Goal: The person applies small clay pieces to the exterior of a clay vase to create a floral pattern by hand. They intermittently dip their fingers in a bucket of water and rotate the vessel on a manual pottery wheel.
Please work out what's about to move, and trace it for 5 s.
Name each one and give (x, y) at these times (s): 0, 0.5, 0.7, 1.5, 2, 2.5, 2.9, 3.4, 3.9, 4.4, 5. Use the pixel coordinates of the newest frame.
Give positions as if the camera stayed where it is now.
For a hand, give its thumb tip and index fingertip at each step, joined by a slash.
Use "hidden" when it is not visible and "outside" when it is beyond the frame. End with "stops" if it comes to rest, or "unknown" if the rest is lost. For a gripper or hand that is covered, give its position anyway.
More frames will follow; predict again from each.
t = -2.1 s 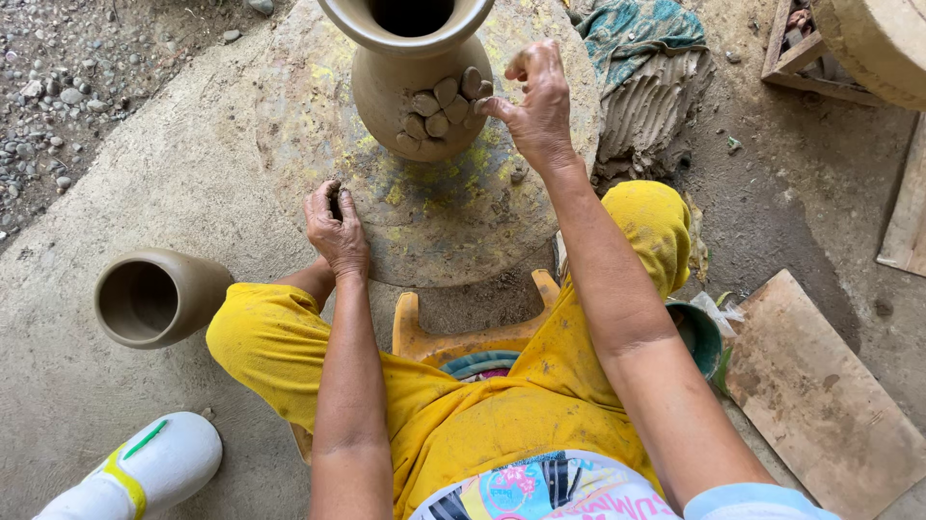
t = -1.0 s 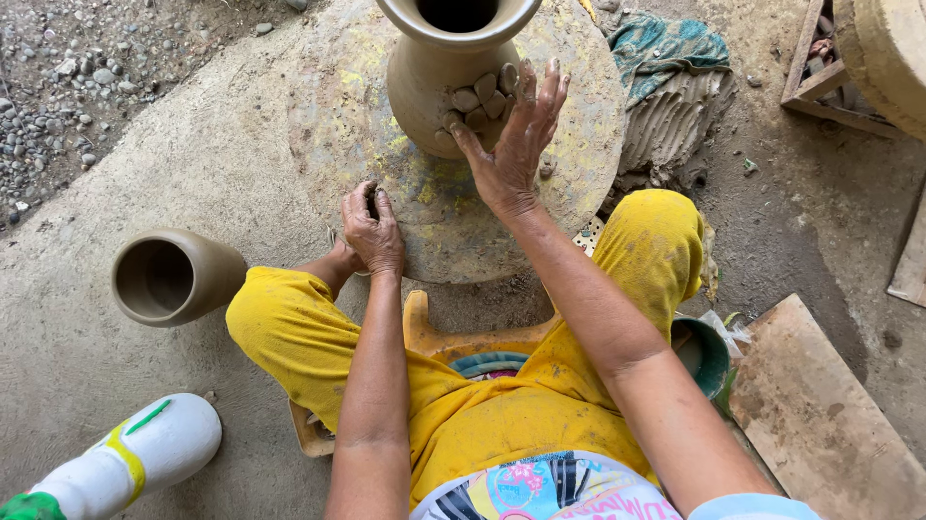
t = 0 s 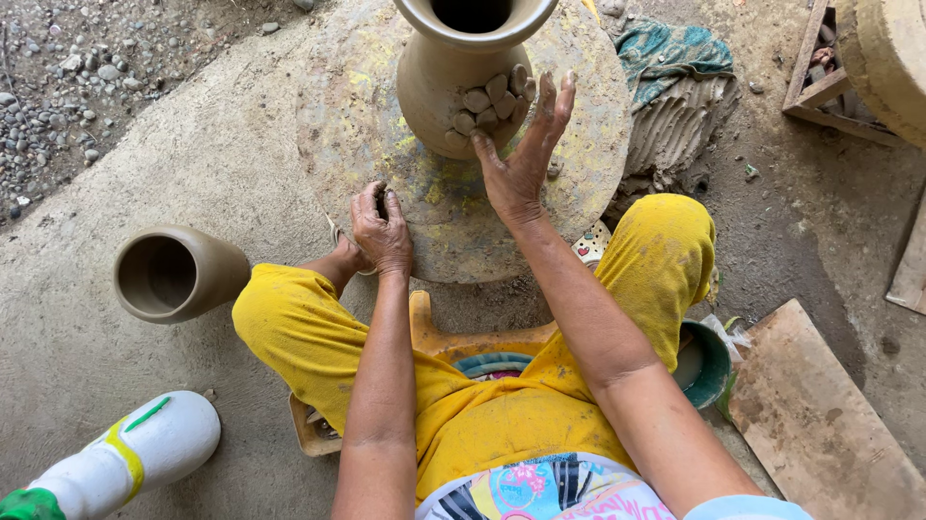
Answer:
right hand: (469, 131)/(547, 83) (450, 150)/(523, 67) (450, 146)/(521, 60) (518, 137)/(564, 113) (478, 157)/(552, 94) (674, 170)/(684, 160) (667, 376)/(664, 365) (705, 336)/(713, 335) (505, 195)/(529, 140) (486, 190)/(518, 135) (503, 183)/(520, 132)

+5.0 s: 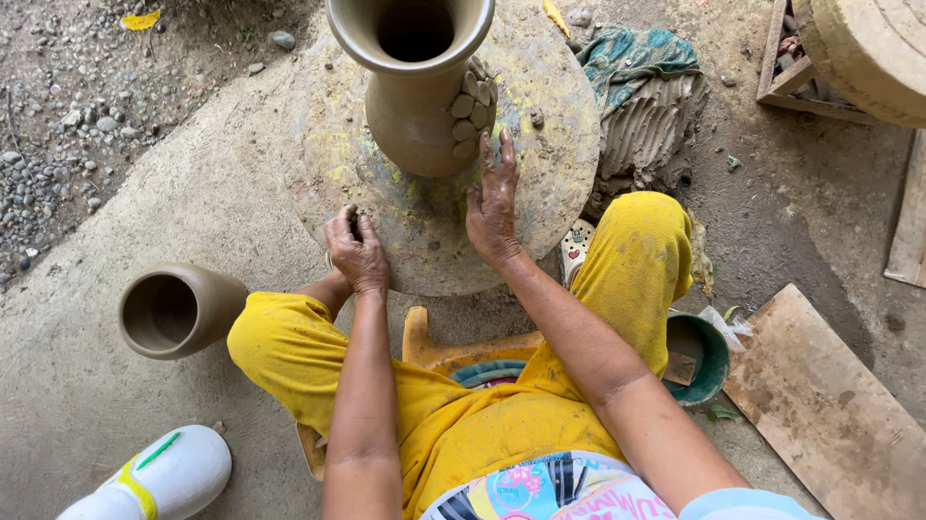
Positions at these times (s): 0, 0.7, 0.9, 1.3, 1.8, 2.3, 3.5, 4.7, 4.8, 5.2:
left hand: (362, 220)/(349, 207) (367, 223)/(351, 209) (370, 229)/(357, 212) (368, 229)/(355, 212) (383, 242)/(372, 218) (388, 251)/(379, 225) (366, 227)/(352, 210) (362, 218)/(349, 203) stops
right hand: (477, 189)/(485, 139) (476, 140)/(497, 116) (467, 151)/(500, 121) (477, 135)/(527, 100) (464, 136)/(537, 84) (471, 120)/(545, 72) (479, 141)/(541, 95) (482, 150)/(548, 93) (474, 159)/(541, 95) (470, 153)/(534, 90)

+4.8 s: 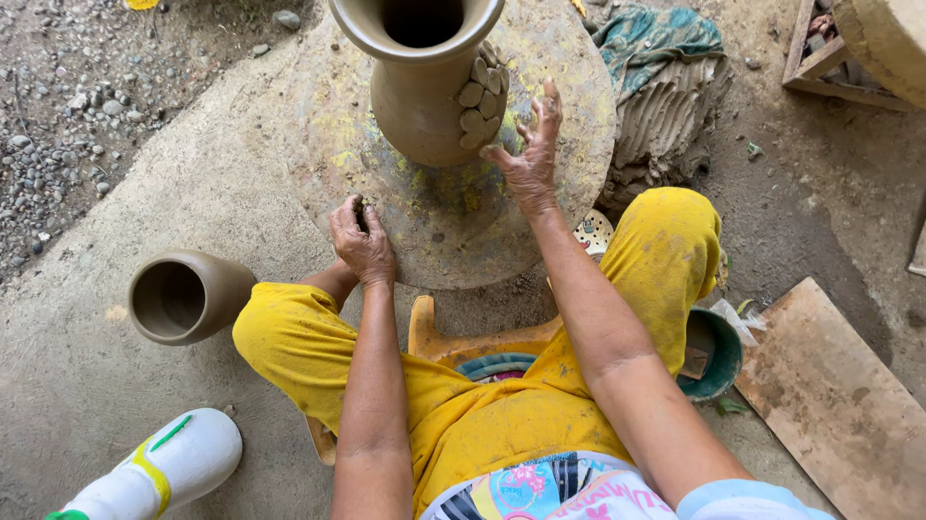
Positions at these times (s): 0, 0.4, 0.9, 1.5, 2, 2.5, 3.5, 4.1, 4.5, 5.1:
small lump of wet clay: (360, 215) (361, 214) (362, 216) (364, 215) (362, 215) (347, 213) (382, 229) (372, 223) (366, 218) (364, 215)
left hand: (366, 209)/(354, 194) (367, 207)/(354, 193) (368, 210)/(354, 195) (369, 209)/(355, 192) (369, 210)/(356, 192) (357, 204)/(344, 193) (388, 221)/(380, 208) (381, 217)/(372, 200) (375, 209)/(365, 196) (372, 206)/(362, 193)
right hand: (482, 152)/(552, 83) (477, 145)/(546, 79) (454, 148)/(545, 75) (475, 113)/(559, 53) (449, 105)/(551, 26) (488, 115)/(485, 88) (478, 134)/(478, 106) (495, 119)/(488, 94) (484, 137)/(483, 98) (512, 120)/(497, 94)

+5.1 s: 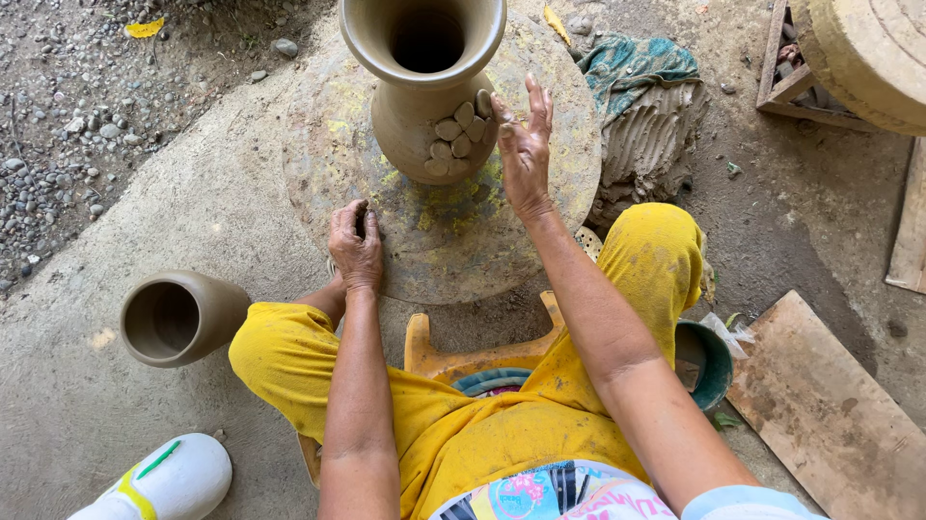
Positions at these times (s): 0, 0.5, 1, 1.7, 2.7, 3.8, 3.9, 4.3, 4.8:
small lump of wet clay: (362, 222) (362, 222) (362, 221) (362, 222) (364, 220) (364, 222) (363, 222) (363, 221) (333, 234)
left hand: (369, 214)/(360, 201) (370, 214)/(360, 200) (370, 214)/(360, 200) (371, 216)/(361, 201) (372, 214)/(362, 199) (373, 215)/(362, 201) (372, 215)/(361, 201) (372, 214)/(361, 199) (337, 224)/(330, 216)
right hand: (505, 128)/(490, 106) (509, 132)/(501, 103) (507, 134)/(534, 96) (504, 128)/(538, 96) (466, 167)/(523, 102) (463, 145)/(529, 85) (479, 140)/(546, 83) (470, 127)/(542, 56) (501, 139)/(543, 96)

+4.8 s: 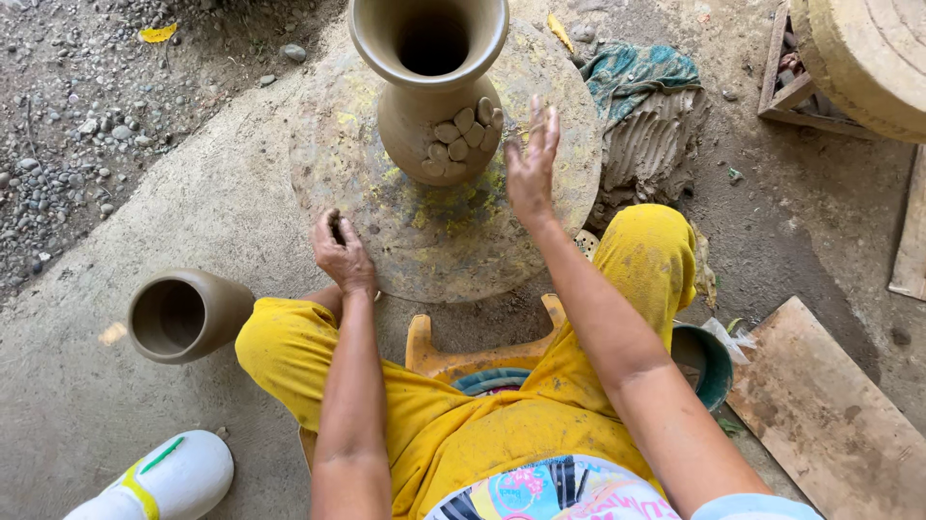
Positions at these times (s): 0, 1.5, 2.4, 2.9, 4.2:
small lump of wet clay: (337, 230) (379, 238) stops
left hand: (341, 220)/(335, 212) (385, 231)/(374, 215) stops
right hand: (504, 138)/(545, 96) (479, 187)/(503, 128) (495, 173)/(505, 122) (494, 175)/(494, 123) (508, 160)/(478, 133)

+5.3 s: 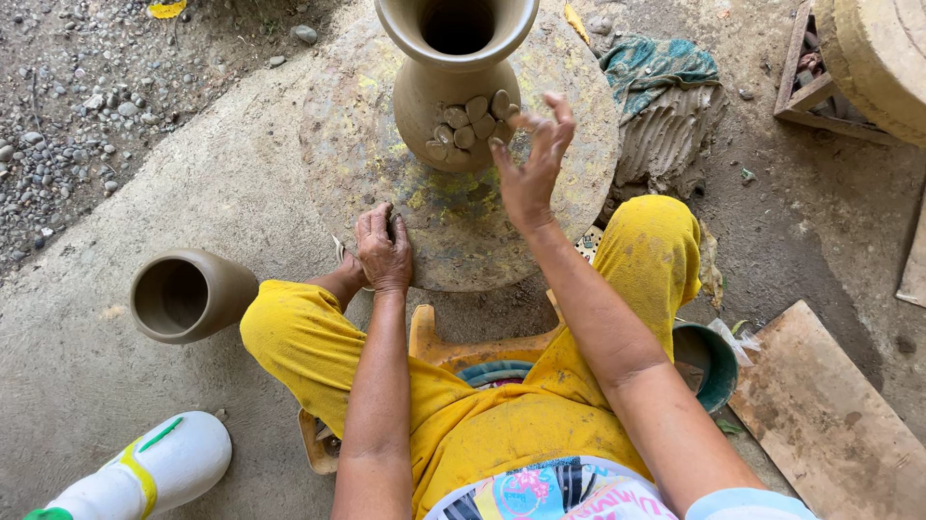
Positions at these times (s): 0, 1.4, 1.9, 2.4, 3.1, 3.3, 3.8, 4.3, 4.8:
right hand: (481, 136)/(512, 118) (454, 151)/(519, 103) (457, 152)/(517, 101) (452, 156)/(518, 103) (432, 150)/(488, 83) (436, 146)/(501, 78) (449, 139)/(525, 82) (435, 135)/(518, 76) (443, 122)/(538, 76)

